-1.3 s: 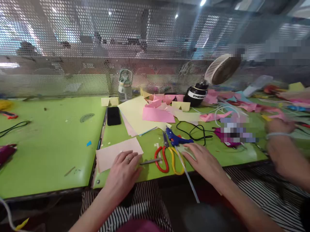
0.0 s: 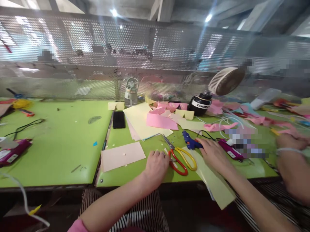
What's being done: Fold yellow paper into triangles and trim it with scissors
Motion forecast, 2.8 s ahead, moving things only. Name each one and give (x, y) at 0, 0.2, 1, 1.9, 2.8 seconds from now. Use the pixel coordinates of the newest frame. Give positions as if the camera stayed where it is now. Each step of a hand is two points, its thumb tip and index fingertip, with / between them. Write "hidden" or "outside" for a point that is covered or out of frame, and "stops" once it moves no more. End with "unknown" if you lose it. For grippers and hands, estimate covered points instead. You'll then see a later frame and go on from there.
large yellow paper sheet: (141, 122) (141, 122) (141, 122) (137, 119) (131, 126)
thin dark pen: (159, 153) (160, 150) (133, 141) (126, 144) hidden
left hand: (164, 158)/(164, 158) (152, 154)/(152, 154) (121, 142)/(121, 144) (120, 138)/(120, 141) (127, 142)/(130, 141)
right hand: (199, 145)/(192, 139) (187, 146)/(183, 140) (141, 136)/(143, 135) (146, 120)/(154, 125) (129, 145)/(132, 147)

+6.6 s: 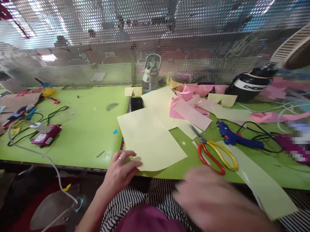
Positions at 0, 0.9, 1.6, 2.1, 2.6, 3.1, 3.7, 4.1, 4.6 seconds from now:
large yellow paper sheet: (149, 139) (147, 148) (147, 144) (141, 142) (145, 143) (143, 142) (152, 137) (155, 147) (164, 145)
left hand: (134, 163)/(141, 162) (128, 180)/(139, 173) (125, 173)/(128, 171) (128, 170)/(134, 166) (114, 155)/(118, 153) (131, 164)/(134, 165) (133, 163)/(135, 162) (124, 165)/(129, 161) (131, 166)/(137, 161)
right hand: (172, 203)/(169, 171) (181, 165)/(172, 162) (170, 168)/(162, 162) (168, 166)/(163, 163) (168, 171)/(167, 172) (159, 172)/(153, 171) (156, 164)/(151, 165) (171, 166)/(158, 164) (181, 167)/(172, 168)

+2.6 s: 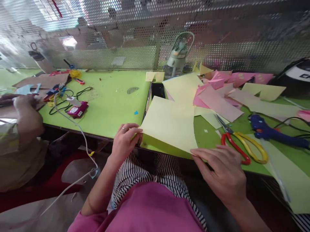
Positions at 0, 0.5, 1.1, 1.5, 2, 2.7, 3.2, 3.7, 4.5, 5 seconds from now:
large yellow paper sheet: (170, 124) (166, 124) (177, 121) (179, 130) (187, 130) (197, 134) (193, 125) (192, 124) (190, 125) (189, 124)
left hand: (139, 132)/(142, 131) (152, 143)/(155, 144) (155, 142)/(157, 142) (146, 142)/(152, 140) (153, 144)/(158, 141) (154, 143)/(159, 140) (151, 132)/(147, 133) (162, 148)/(165, 138) (166, 159)/(165, 139) (168, 160)/(165, 137)
right hand: (193, 152)/(192, 151) (182, 152)/(176, 150) (180, 145)/(174, 145) (192, 150)/(179, 146) (204, 152)/(193, 152) (213, 156)/(197, 152) (195, 138)/(199, 138) (197, 132)/(193, 132) (204, 132)/(192, 134) unknown

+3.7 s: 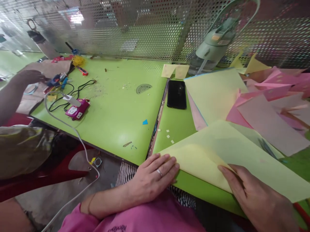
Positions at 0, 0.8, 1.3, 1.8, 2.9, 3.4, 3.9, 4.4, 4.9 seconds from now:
large yellow paper sheet: (224, 157) (219, 155) (219, 155) (219, 154) (221, 154) (220, 154) (218, 152) stops
left hand: (173, 179)/(180, 167) (177, 192)/(179, 166) (179, 196)/(179, 164) (179, 195)/(179, 163) (177, 192)/(179, 164) (178, 194)/(179, 164) (178, 195)/(179, 165) unknown
right hand: (232, 171)/(221, 163) (241, 170)/(218, 163) unknown

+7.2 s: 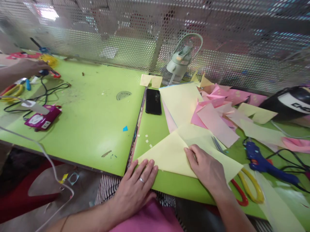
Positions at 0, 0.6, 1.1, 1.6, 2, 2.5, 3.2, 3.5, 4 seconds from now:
large yellow paper sheet: (184, 150) (184, 149) (185, 150) (184, 150) (184, 149) (184, 151) (188, 154) stops
left hand: (156, 193)/(157, 167) (157, 195)/(158, 167) (157, 193)/(158, 166) (160, 198)/(157, 165) (159, 197)/(158, 166) (162, 203)/(159, 166) (157, 198)/(161, 166) (160, 196)/(162, 167) (161, 194)/(162, 167)
right hand: (186, 149)/(189, 156) (186, 148)/(189, 155) (185, 148)/(190, 155) (184, 148)/(189, 154) (184, 148)/(189, 154) (183, 147)/(188, 152) (161, 194)/(162, 170) (162, 194)/(164, 169) (161, 191)/(164, 169)

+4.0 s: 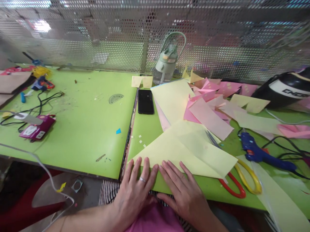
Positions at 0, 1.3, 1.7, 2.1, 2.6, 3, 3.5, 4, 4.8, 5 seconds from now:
large yellow paper sheet: (183, 150) (182, 150) (182, 151) (180, 150) (180, 150) (182, 150) (182, 151) (173, 155) (168, 155) (168, 154)
left hand: (158, 193)/(157, 166) (156, 192)/(157, 165) (156, 190)/(157, 165) (154, 191)/(156, 165) (156, 193)/(156, 167) (156, 193)/(154, 165) (148, 171)/(138, 150) (152, 144)/(145, 141) (183, 204)/(180, 174) (181, 202)/(180, 173)
right hand: (158, 190)/(159, 167) (157, 197)/(159, 167) (157, 195)/(159, 167) (157, 199)/(159, 168) (174, 212)/(176, 170) (192, 212)/(200, 174) (192, 202)/(199, 173) (182, 217)/(189, 178) (186, 206)/(193, 179) (192, 204)/(199, 179)

